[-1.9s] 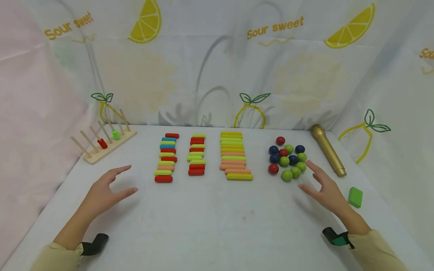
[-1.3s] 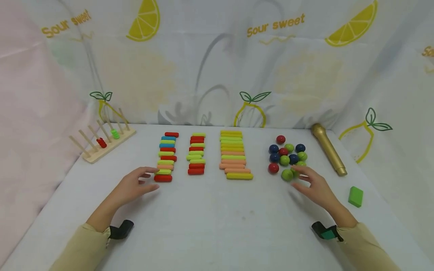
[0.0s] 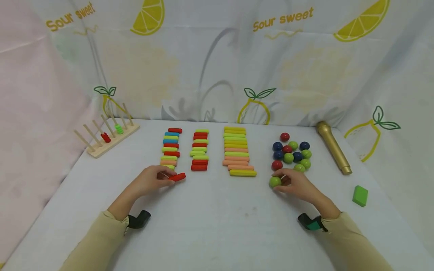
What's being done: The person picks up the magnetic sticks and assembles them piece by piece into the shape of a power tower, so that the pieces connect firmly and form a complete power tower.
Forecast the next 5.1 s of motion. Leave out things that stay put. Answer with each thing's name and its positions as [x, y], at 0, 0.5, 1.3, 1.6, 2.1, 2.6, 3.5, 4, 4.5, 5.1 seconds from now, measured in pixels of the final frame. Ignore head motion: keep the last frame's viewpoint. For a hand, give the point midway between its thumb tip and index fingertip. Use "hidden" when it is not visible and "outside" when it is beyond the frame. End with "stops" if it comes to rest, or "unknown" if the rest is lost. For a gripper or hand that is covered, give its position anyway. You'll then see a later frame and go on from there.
short red magnetic stick: [177, 178] [195, 180] [215, 189] [218, 190] [212, 203] [207, 211] [219, 200] [221, 192] [222, 189] [227, 186]
green magnetic ball: [275, 182] [257, 183] [238, 187] [233, 189] [224, 192] [217, 197] [204, 197] [206, 191] [210, 182] [219, 175]
red magnetic ball: [277, 166] [277, 166] [277, 166] [277, 166] [277, 166] [277, 166] [263, 175] [239, 190] [235, 197] [238, 197]
left hand: [171, 180] [188, 182] [208, 190] [212, 192] [218, 193] [214, 198] [203, 199] [206, 193] [206, 183] [196, 170]
right hand: [270, 184] [253, 186] [235, 189] [229, 191] [227, 192] [270, 165] [260, 176] [234, 192] [228, 197] [233, 199]

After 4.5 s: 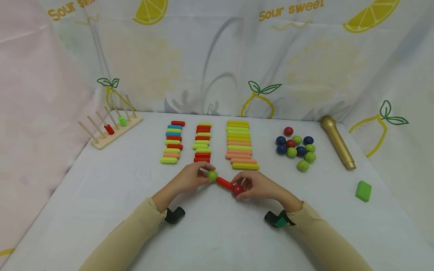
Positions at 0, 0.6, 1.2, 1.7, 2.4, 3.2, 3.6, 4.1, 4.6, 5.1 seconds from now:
green magnetic ball: [212, 175] [221, 169] stops
short red magnetic stick: [202, 160] [202, 161] [208, 182] [224, 194] stops
green magnetic ball: [292, 152] [292, 152] [292, 152] [292, 152] [292, 152] [235, 179] [210, 194] [208, 198] stops
short lime magnetic stick: [169, 160] [169, 160] [169, 160] [169, 160] [169, 160] [169, 160] [169, 160] [169, 160] [169, 162] [199, 176]
left hand: [209, 177] [198, 164] [203, 185] [218, 196] [217, 196] [185, 183] [168, 178] [165, 162] [167, 164] [196, 175]
right hand: [231, 191] [235, 193] [236, 193] [234, 193] [290, 153] [232, 178] [206, 198] [207, 198] [222, 193] [230, 194]

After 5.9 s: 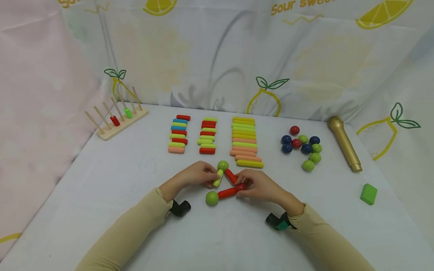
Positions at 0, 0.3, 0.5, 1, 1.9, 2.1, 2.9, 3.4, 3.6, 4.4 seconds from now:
green magnetic ball: [212, 198] [212, 199] [211, 198] [211, 192] [211, 187] [211, 186] [210, 183] [210, 186] stops
short peach magnetic stick: [176, 150] [176, 150] [176, 150] [176, 150] [176, 150] [176, 150] [176, 150] [177, 150] [177, 151] [213, 155]
left hand: [216, 177] [210, 183] [206, 199] [212, 187] [215, 189] [215, 188] [212, 184] [179, 152] [175, 152] [210, 155]

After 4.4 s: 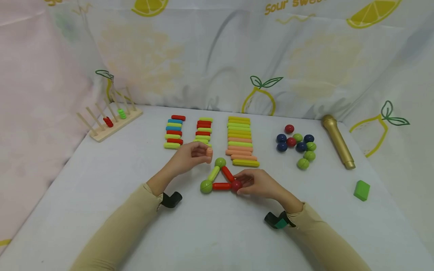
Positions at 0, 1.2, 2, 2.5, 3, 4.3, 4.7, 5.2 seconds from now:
short peach magnetic stick: [209, 154] [220, 157] stops
short lime magnetic stick: [172, 146] [172, 149] [229, 173] [238, 179] stops
short red magnetic stick: [175, 141] [175, 141] [175, 141] [175, 141] [175, 141] [210, 179] stops
left hand: [206, 155] [170, 149] [226, 175] [233, 180] [178, 142] [206, 181] [207, 183] [212, 172]
right hand: [232, 186] [235, 187] [237, 186] [237, 186] [235, 186] [236, 186] [284, 158] [299, 162]

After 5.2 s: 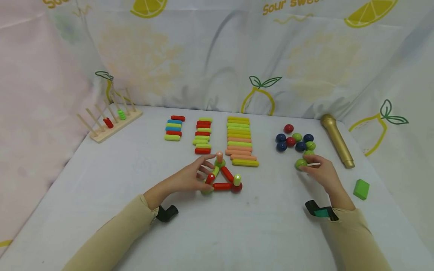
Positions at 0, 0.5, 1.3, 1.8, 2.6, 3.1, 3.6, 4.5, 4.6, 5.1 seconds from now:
green magnetic ball: [301, 165] [293, 167] [225, 151] stops
dark blue magnetic ball: [281, 146] [281, 146] [281, 146] [281, 146] [282, 146] [269, 151] [241, 176] stops
green magnetic ball: [309, 154] [309, 154] [309, 154] [309, 154] [309, 154] [309, 154] [309, 154] [308, 155] [308, 155] [293, 155]
left hand: [211, 172] [216, 171] [207, 186] stops
right hand: [298, 162] [287, 165] [220, 152] [222, 153] [277, 146] [264, 151] [236, 178] [290, 148] [303, 149] [289, 153]

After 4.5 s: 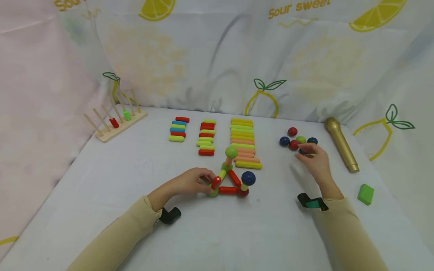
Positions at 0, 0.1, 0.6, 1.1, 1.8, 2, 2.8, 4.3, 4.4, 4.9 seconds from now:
green magnetic ball: [312, 158] [312, 158] [296, 158] [229, 172] [218, 175] stops
long yellow magnetic stick: [248, 165] [248, 165] [248, 165] [248, 165] [248, 165] [247, 164] [249, 167] [237, 171] stops
right hand: [293, 151] [307, 152] [293, 156] [227, 173] [244, 155] [249, 159] [248, 171] [234, 172] [233, 172] [243, 160]

